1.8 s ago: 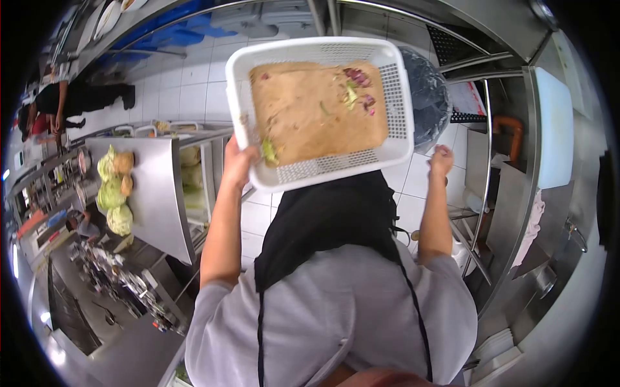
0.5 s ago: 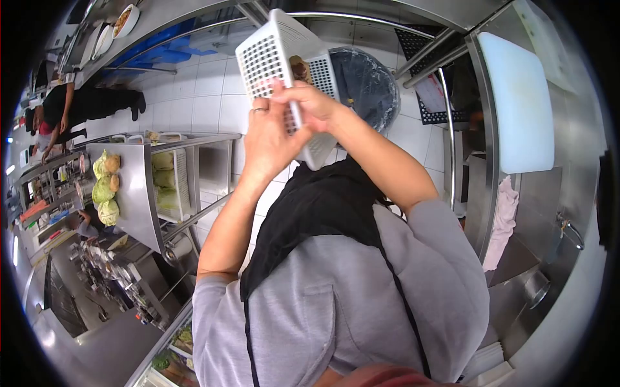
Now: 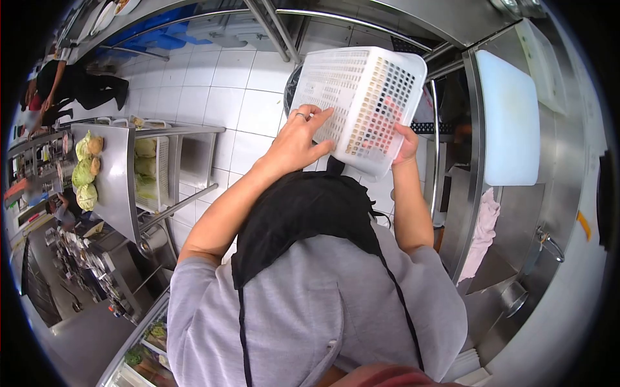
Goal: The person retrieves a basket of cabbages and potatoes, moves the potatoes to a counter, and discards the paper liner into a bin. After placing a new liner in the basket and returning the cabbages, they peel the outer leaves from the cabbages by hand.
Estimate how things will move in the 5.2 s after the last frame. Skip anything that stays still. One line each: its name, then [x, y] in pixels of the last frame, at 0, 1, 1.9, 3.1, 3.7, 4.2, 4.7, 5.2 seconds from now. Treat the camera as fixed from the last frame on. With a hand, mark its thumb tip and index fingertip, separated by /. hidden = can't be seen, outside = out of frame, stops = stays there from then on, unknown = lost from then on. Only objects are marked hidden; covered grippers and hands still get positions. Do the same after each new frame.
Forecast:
white plastic basket: [356, 108] [323, 88] [330, 80] [355, 104] [345, 115] [354, 109] [357, 118] [340, 110]
brown paper liner: [311, 75] [325, 90] [355, 115] hidden [422, 155] hidden hidden hidden
left hand: [331, 145]/[329, 110] [324, 135]/[286, 75] [324, 118]/[293, 58] [367, 165]/[395, 119] [341, 164]/[340, 125] [315, 156]/[318, 149] [320, 161]/[322, 153] [307, 181]/[301, 174]
right hand: [399, 126]/[381, 99] [287, 81]/[274, 81] [374, 135]/[377, 135] [406, 108]/[401, 99] [417, 141]/[404, 131] [441, 142]/[424, 131] [428, 148]/[412, 136] [418, 134]/[403, 125]

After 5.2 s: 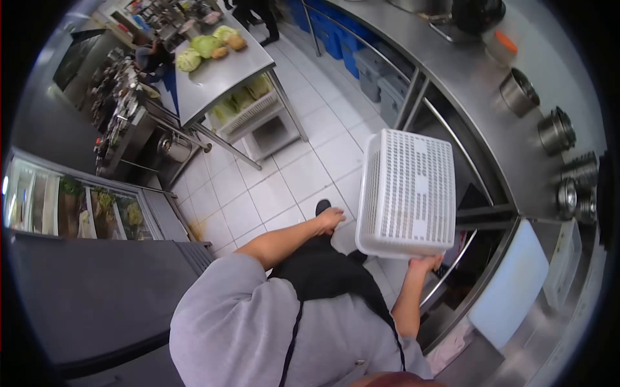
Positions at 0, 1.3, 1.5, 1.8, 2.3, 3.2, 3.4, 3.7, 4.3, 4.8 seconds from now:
white plastic basket: [407, 195] [413, 197] [413, 193] [412, 202] [407, 186] [365, 142] [403, 131] [408, 177] [398, 132] [358, 135]
brown paper liner: hidden hidden hidden hidden [465, 199] [462, 186] [441, 196] [427, 226] [460, 209] [447, 221]
left hand: [345, 219]/[343, 212] [343, 225]/[349, 217] [346, 226]/[352, 218] [376, 244]/[384, 229] [397, 221]/[405, 214] [331, 150]/[321, 151] [366, 170]/[365, 170] [382, 202]/[383, 201] [349, 120]/[344, 118] [304, 152]/[297, 152]
right hand: [443, 253]/[437, 240] [448, 256]/[439, 241] [448, 253]/[440, 239] [451, 245]/[444, 229] [459, 188]/[440, 176] [441, 207]/[441, 203] [427, 224]/[425, 221] [422, 239]/[421, 234] [459, 227]/[459, 221] [469, 217]/[477, 200]

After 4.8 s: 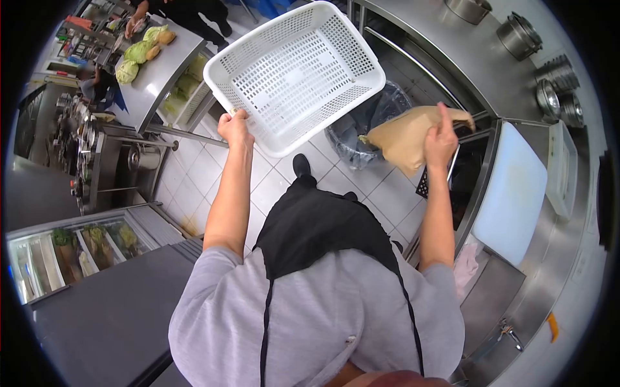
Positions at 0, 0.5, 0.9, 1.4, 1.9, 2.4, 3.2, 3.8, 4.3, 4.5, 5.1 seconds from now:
white plastic basket: [294, 77] [286, 90] [276, 98] [260, 102] [212, 82] [161, 71] stops
brown paper liner: [412, 135] [375, 135] [379, 118] [393, 107] [390, 148] [379, 132] [373, 71] [356, 84] [402, 76] [377, 135] [387, 97]
left hand: [245, 112]/[238, 114] [239, 124]/[232, 126] [232, 132]/[225, 134] [225, 144]/[219, 147] [184, 129]/[179, 133] [134, 110]/[133, 113] [348, 65]/[353, 68] [339, 56]/[351, 60] [351, 23]/[370, 44] [331, 63]/[341, 75] [377, 36]/[365, 4]
right hand: [436, 127]/[439, 107] [371, 170]/[366, 166] [397, 140]/[392, 131] [424, 132]/[424, 127] [425, 137]/[424, 130] [406, 123]/[410, 117] [423, 78]/[418, 80] [391, 134]/[393, 109] [423, 94]/[427, 94] [410, 147]/[416, 152] [427, 112]/[423, 112]

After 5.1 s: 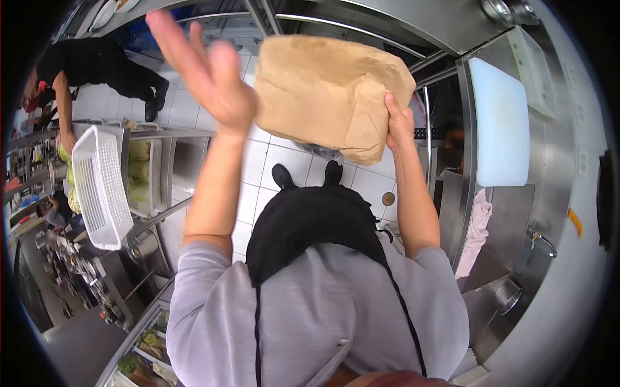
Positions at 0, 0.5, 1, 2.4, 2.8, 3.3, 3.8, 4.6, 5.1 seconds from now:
brown paper liner: [331, 95] [341, 79] [302, 95] [291, 125] [266, 129] [153, 154] [105, 170] [131, 178] [133, 174]
left hand: [292, 64]/[250, 20] [344, 108]/[330, 93] [304, 86]/[308, 87] [290, 114]/[296, 112] [189, 169]/[194, 166] [108, 252]/[107, 243] [92, 244]/[84, 242] [99, 244]/[92, 242] [97, 246]/[90, 242]
right hand: [384, 94]/[379, 91] [329, 114]/[331, 105] [338, 125]/[341, 114] [350, 121]/[357, 111] [290, 114]/[289, 108] [108, 151]/[111, 146] [72, 150]/[72, 144] [107, 194]/[103, 194] [126, 227]/[124, 230]

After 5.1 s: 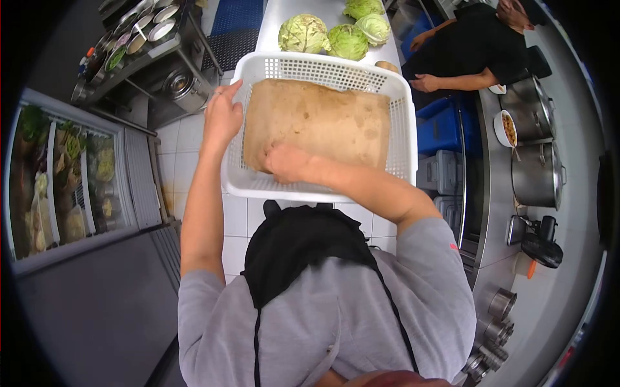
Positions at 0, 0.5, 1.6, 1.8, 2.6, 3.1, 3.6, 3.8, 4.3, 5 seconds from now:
brown paper liner: [318, 128] [312, 136] [322, 145] stops
large pale cabbage: [303, 35] [303, 35] [291, 4] [315, 15] [304, 67] [333, 97] [338, 105] [322, 110] [324, 114] [310, 95]
torn outer cabbage leaves: hidden hidden hidden hidden hidden hidden hidden hidden [400, 99] [376, 128]
left hand: [236, 103]/[240, 80] [236, 98]/[241, 76] [244, 94]/[238, 74] [248, 66]/[247, 54] [249, 74]/[283, 45] [281, 100]/[307, 66] [272, 100]/[306, 69] [260, 104]/[300, 71] [266, 107]/[310, 80] [251, 94]/[305, 69]
right hand: [278, 171]/[267, 160] [303, 109]/[299, 101] [291, 26]/outside [320, 19]/outside [354, 77]/[360, 70] [382, 116]/[386, 110] [402, 107]/[392, 106] [383, 102]/[375, 95] [427, 102]/[410, 93] [352, 111]/[366, 97]

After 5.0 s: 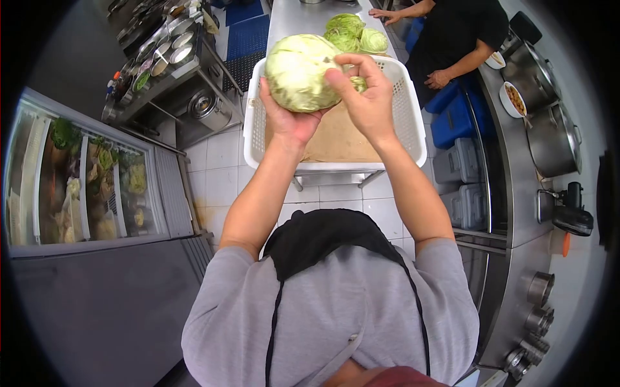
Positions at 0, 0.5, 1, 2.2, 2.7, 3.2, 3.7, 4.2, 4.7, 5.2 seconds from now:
large pale cabbage: [303, 74] [307, 80] [314, 88] [309, 86] [307, 82] [311, 85] [339, 107] [345, 95] [334, 108] [308, 92]
torn outer cabbage leaves: [356, 84] [341, 107] [361, 95] [368, 95] [361, 93] [363, 104] [372, 73] [374, 60] [388, 85] [373, 106]
left hand: [257, 78]/[299, 59] [274, 86]/[298, 69] [267, 89]/[310, 71] [266, 91]/[306, 72] [258, 90]/[299, 67] unknown
right hand: [332, 73]/[343, 63] [324, 96]/[330, 94] [345, 87]/[352, 78] [358, 86]/[362, 90] [343, 83]/[352, 82] [363, 83]/[358, 82] [363, 58]/[359, 46] [365, 59]/[369, 62] [397, 69]/[397, 60] [348, 92]/[349, 86]

